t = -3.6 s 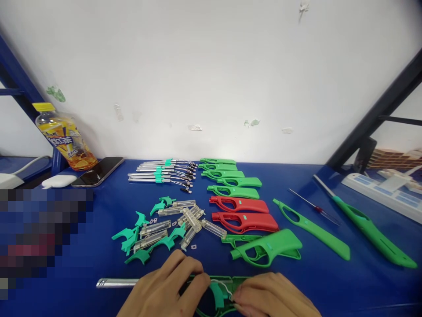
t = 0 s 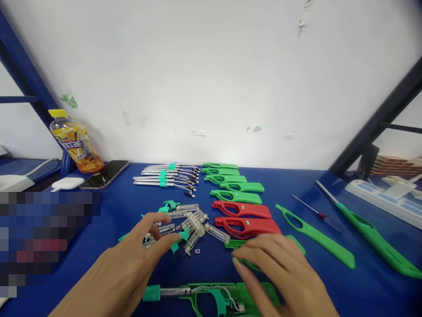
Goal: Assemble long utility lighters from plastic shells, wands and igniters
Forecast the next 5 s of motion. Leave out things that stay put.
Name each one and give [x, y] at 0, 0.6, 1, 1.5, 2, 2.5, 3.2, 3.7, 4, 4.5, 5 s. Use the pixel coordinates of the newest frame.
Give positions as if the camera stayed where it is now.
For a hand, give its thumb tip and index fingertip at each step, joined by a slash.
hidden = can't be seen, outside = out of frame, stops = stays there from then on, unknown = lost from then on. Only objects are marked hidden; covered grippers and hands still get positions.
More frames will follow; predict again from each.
clear plastic fuel tank: [218, 234] [216, 233] [223, 213] [219, 216] [213, 220] [212, 220] [211, 219] [210, 222] [213, 227] [212, 231] [198, 242]
tiny valve lever clip: [197, 251] hidden hidden hidden hidden hidden hidden hidden hidden [177, 245] [174, 232]
left hand: [140, 253]/[178, 232] [163, 273]/[201, 249] [169, 264]/[198, 250] [175, 271]/[203, 272] [173, 269]/[203, 283] [172, 277]/[202, 280] [162, 270]/[195, 265] [176, 260]/[181, 275] [174, 258]/[183, 266] [173, 246]/[176, 254] [174, 236]/[172, 239]
right hand: [240, 263]/[233, 261] [219, 235]/[220, 232] [225, 217]/[225, 219] [224, 220]/[225, 223] [218, 225]/[218, 226] [218, 225]/[217, 227] [217, 225]/[217, 227] [215, 227]/[216, 231] [215, 232]/[214, 231] [211, 235]/[210, 232] [195, 248]/[194, 246]

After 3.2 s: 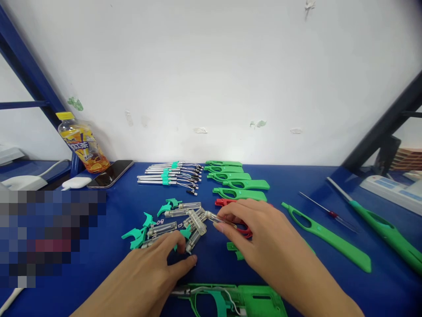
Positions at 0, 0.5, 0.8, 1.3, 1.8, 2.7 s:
clear plastic fuel tank: [214, 217] [213, 220] [215, 225] [214, 230] [199, 241] [195, 246]
tiny valve lever clip: hidden hidden hidden [178, 244] [175, 230] [177, 229]
left hand: [163, 267]/[197, 263] [178, 258]/[183, 273] [175, 256]/[185, 264] [172, 244]/[176, 252] [172, 234]/[171, 237] [173, 229]/[174, 233]
right hand: [219, 223]/[218, 226] [216, 225]/[217, 229] [216, 230]/[215, 229] [212, 233]/[211, 230] [195, 247]/[193, 244] [190, 255]/[190, 247]

